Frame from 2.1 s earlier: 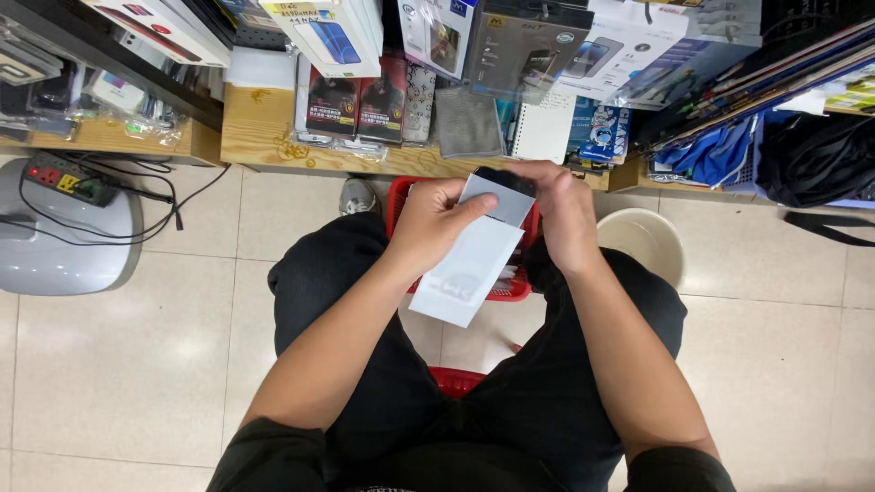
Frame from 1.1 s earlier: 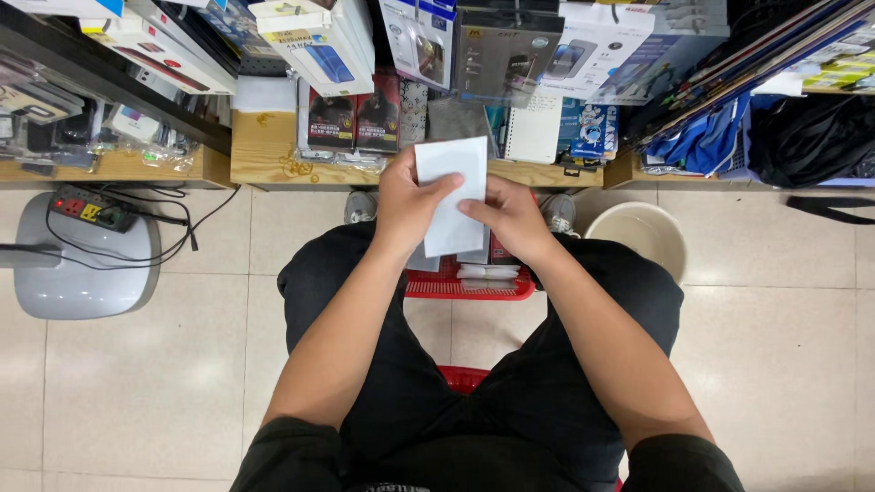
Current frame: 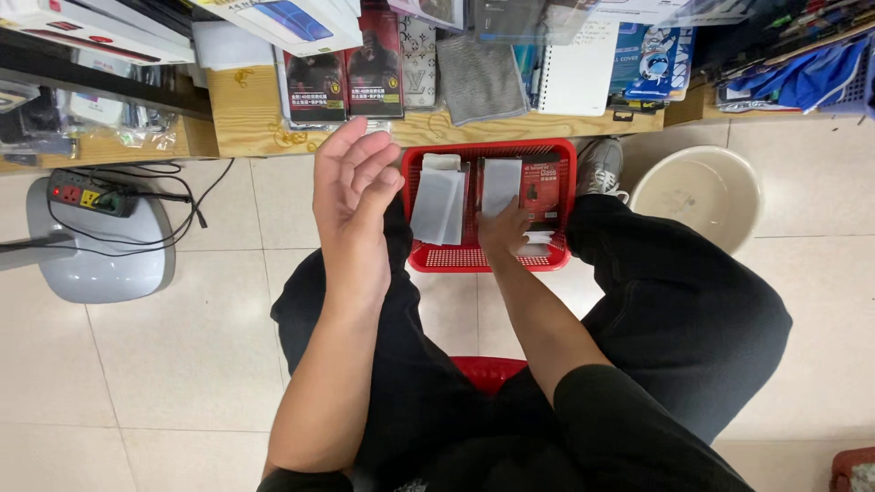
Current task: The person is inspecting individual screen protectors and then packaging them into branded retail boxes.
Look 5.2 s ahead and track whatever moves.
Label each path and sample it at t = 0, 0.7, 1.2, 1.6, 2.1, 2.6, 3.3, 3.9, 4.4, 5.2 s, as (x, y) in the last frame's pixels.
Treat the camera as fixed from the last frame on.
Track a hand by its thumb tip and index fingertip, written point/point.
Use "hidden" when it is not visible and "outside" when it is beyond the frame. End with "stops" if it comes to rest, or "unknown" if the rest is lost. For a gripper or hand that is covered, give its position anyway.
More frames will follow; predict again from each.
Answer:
white paper sleeve: (500, 187) (458, 169) (444, 205) (456, 191) (422, 216) (431, 211) (426, 208) (434, 229) (421, 243) (505, 304)
left hand: (392, 172)/(358, 122) (386, 151)/(351, 113) (424, 204)/(438, 218) (437, 197)/(458, 205) (355, 177)/(383, 169) (385, 173)/(400, 174) (374, 168)/(391, 158) (372, 218)/(489, 183) (356, 207)/(478, 181) (514, 268)/(568, 266)
right hand: (479, 214)/(515, 199) (450, 186)/(460, 171) (462, 252)/(462, 248) (464, 252)/(468, 252) (451, 262)/(452, 263) (452, 260)/(452, 253) (454, 256)/(448, 247) (457, 269)/(443, 258) (470, 273)/(459, 265) (575, 223)/(575, 226)

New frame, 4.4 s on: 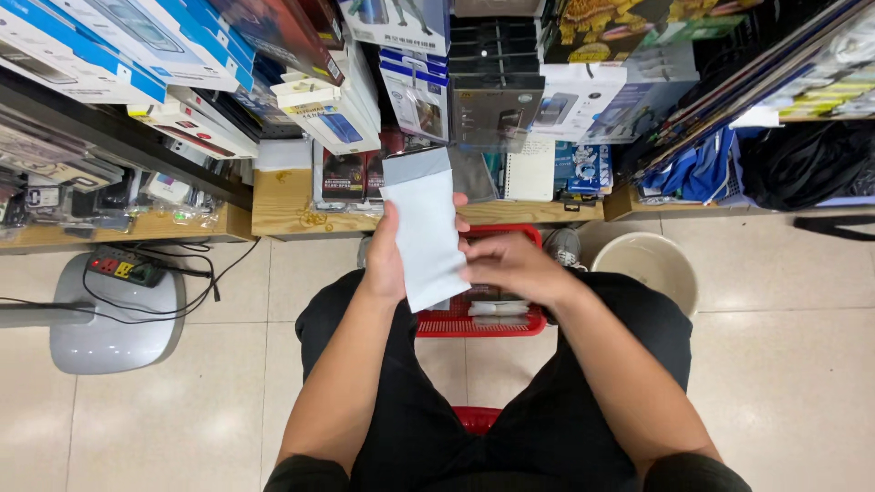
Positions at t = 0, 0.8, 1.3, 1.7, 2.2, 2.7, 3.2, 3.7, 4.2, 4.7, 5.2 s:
white paper sleeve: (425, 230) (485, 285) (427, 229) (436, 222) (473, 262) (493, 279) (482, 278) (480, 280) (477, 281) (480, 279) (487, 285)
black screen protector with eagle print: hidden hidden hidden hidden hidden (532, 207) (514, 212) (517, 211) (513, 213) (517, 213) (546, 197)
left hand: (386, 201)/(461, 196) (487, 250)/(527, 260) (401, 193)/(442, 180) (413, 198)/(453, 182) (470, 227)/(505, 230) (501, 251)/(525, 240) (484, 242)/(497, 240) (487, 246)/(497, 238) (483, 240)/(493, 227) (473, 236)/(473, 238) (474, 241)/(476, 241)
right hand: (459, 269)/(451, 270) (526, 223)/(526, 225) (443, 286)/(444, 269) (451, 272)/(450, 261) (532, 192)/(512, 193) (546, 199)/(546, 205) (526, 205)/(521, 206) (535, 196)/(531, 200) (532, 195)/(527, 201) (539, 187)/(534, 195) (591, 163)/(588, 164)

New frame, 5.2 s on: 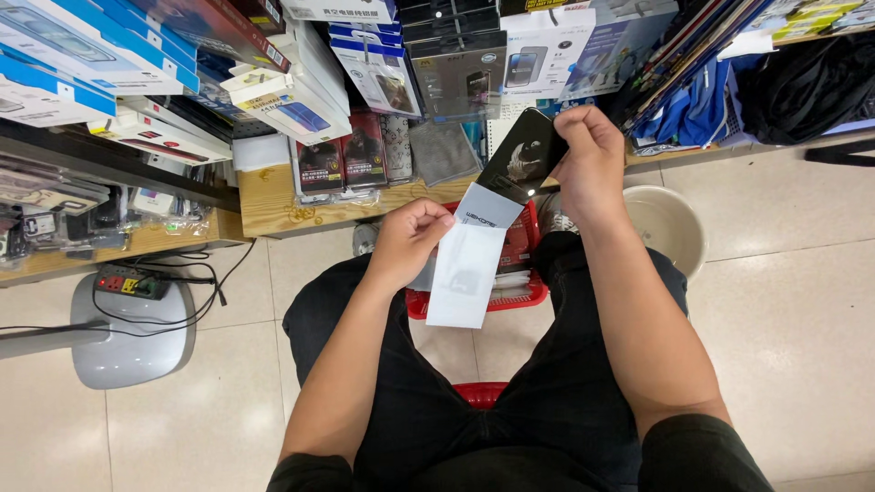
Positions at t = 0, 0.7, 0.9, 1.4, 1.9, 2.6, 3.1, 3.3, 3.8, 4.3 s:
white paper sleeve: (468, 262) (463, 264) (461, 267) (428, 238) (447, 228) (400, 211) (398, 199) (380, 194) (334, 176) (423, 204)
black screen protector with eagle print: (518, 164) (513, 174) (531, 155) (466, 239) (483, 220) (434, 216) (437, 220) (422, 213) (382, 200) (449, 224)
left hand: (449, 219)/(452, 218) (457, 223)/(459, 223) (453, 225)/(456, 224) (406, 189)/(407, 188) (451, 212)/(473, 212) (396, 192)/(460, 200) (409, 208)/(458, 195) (386, 199)/(440, 184) (340, 188)/(405, 174) (413, 208)/(453, 196)
right hand: (560, 122)/(558, 123) (554, 125)/(551, 128) (593, 113)/(592, 115) (476, 182)/(475, 186) (503, 155)/(504, 161) (510, 163)/(489, 163) (452, 237)/(439, 168) (433, 261)/(413, 200) (424, 289)/(399, 234) (434, 256)/(418, 190)

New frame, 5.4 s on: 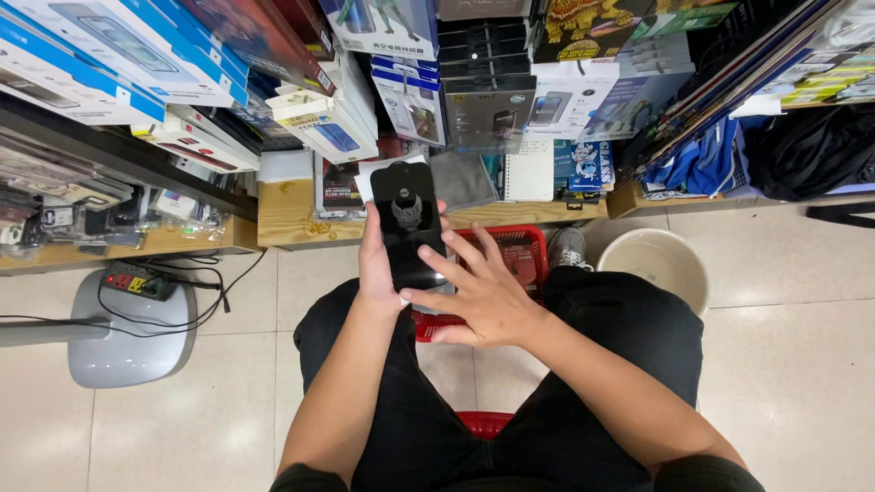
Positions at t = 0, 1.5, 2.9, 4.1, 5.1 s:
white paper sleeve: (369, 191) (433, 273) (390, 204) (411, 259) (465, 223)
black screen protector with eagle print: (409, 225) (398, 220) (426, 236) (402, 216) (484, 255)
left hand: (372, 201)/(442, 201) (356, 197)/(416, 188) (396, 204)/(442, 197) (356, 203)/(395, 184) (494, 272)/(468, 212)
right hand: (431, 345)/(402, 297) (457, 303)/(440, 246) (461, 288)/(443, 223) (452, 307)/(434, 257) (511, 271)/(473, 218)

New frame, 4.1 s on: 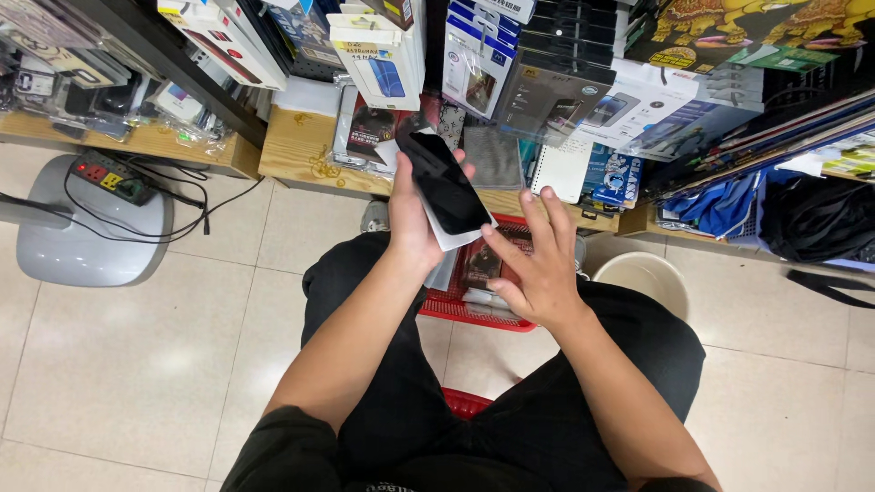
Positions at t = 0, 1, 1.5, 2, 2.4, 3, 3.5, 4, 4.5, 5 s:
white paper sleeve: (440, 227) (523, 204) (526, 219) (495, 205) (461, 190) (455, 182) (456, 186) (466, 189) (470, 180) (423, 187)
black screen protector with eagle print: (443, 180) (540, 242) (546, 226) (611, 230) (646, 284) (611, 276) (588, 223) (581, 224) (578, 195) (547, 221)
left hand: (401, 154)/(442, 145) (546, 261)/(523, 193) (536, 277)/(527, 197) (496, 209)/(495, 155) (459, 181)/(461, 154) (454, 176)/(451, 148) (456, 175)/(451, 145) (468, 177)/(461, 150) (517, 229)/(477, 156) (494, 260)/(487, 173)
right hand: (488, 286)/(480, 230) (575, 264)/(543, 200) (605, 215)/(552, 175) (683, 204)/(653, 144) (731, 264)/(694, 197) (680, 251)/(634, 194) (651, 198)/(617, 148) (643, 192)/(612, 147) (627, 215)/(659, 164) (564, 267)/(628, 172)

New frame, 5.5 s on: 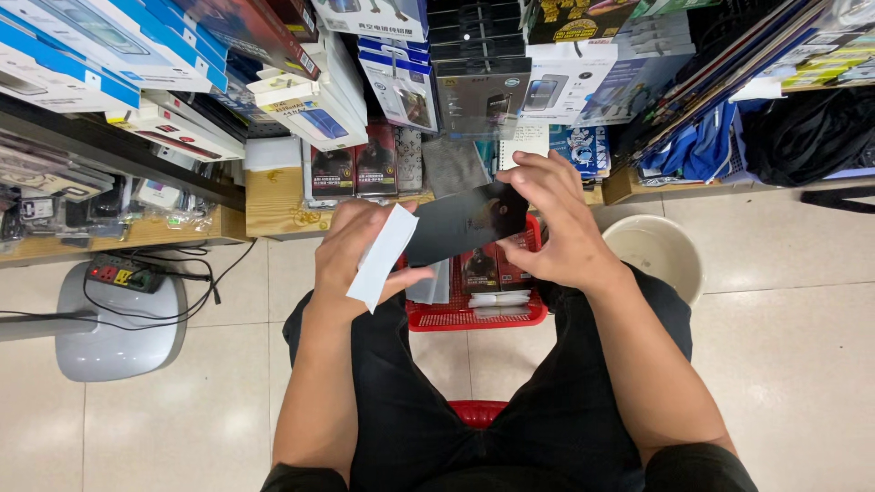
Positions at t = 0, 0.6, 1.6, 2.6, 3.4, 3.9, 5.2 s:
white paper sleeve: (381, 256) (362, 228) (403, 216) (374, 198) (455, 245) (457, 294) (433, 253)
black screen protector with eagle print: (465, 224) (476, 231) (546, 224) (541, 250) (492, 235) (497, 248) (468, 226)
left hand: (430, 269)/(388, 211) (424, 258)/(379, 183) (450, 287)/(426, 204) (423, 227)/(398, 197) (497, 267)/(498, 232) (456, 252)/(520, 261) (442, 242)/(490, 218)
right hand: (499, 237)/(506, 172) (496, 263)/(544, 201) (599, 231)/(590, 120) (605, 219)/(521, 162) (513, 240)/(546, 157) (589, 193)/(526, 163) (576, 172)/(516, 177)

